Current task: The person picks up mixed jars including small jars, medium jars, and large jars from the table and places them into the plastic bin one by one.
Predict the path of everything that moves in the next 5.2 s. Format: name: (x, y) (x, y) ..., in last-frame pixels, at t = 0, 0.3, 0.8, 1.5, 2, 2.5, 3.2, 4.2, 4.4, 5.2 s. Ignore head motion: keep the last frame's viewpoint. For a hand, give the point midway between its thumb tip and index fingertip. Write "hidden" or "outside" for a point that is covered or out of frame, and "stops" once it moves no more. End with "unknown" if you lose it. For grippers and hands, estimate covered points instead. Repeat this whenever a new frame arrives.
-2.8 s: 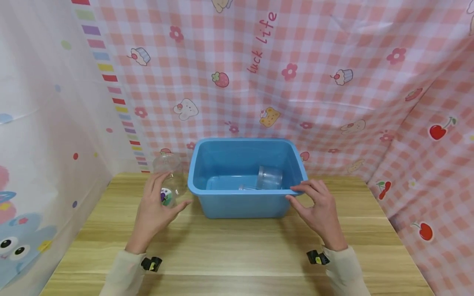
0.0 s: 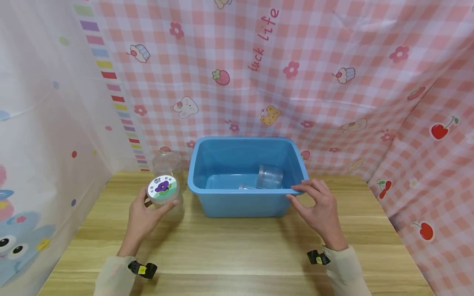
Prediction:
clear jar with purple flower lid: (164, 192) (162, 187) (163, 179) (168, 169) (176, 163) (189, 159) (209, 160) (223, 178) stops
left hand: (168, 190) (167, 185) (168, 177) (173, 168) (182, 162) (194, 161) (211, 162) (214, 166) (211, 167) (194, 152)

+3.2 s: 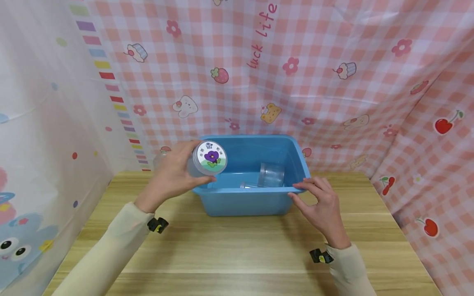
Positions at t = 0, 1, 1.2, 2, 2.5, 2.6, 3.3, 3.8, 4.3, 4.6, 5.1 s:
clear jar with purple flower lid: (208, 160) (223, 178) stops
large clear plastic jar: (166, 163) (166, 163) (166, 163) (166, 163) (166, 163) (166, 163) (166, 163) (166, 163) (171, 173) stops
left hand: (211, 162) (214, 166) (211, 166) (193, 151) (179, 146) (177, 146) (168, 152) (167, 157) (170, 162) stops

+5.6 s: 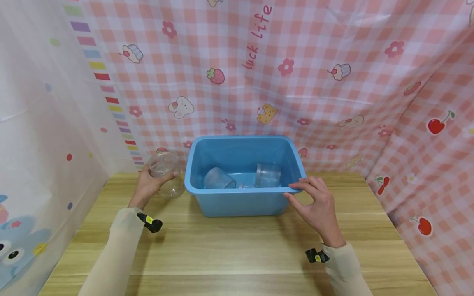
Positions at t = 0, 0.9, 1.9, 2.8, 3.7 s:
large clear plastic jar: (167, 173) (169, 170) (169, 163) (170, 152) (193, 144)
left hand: (168, 164) (172, 162) (172, 154) (177, 146) (199, 142)

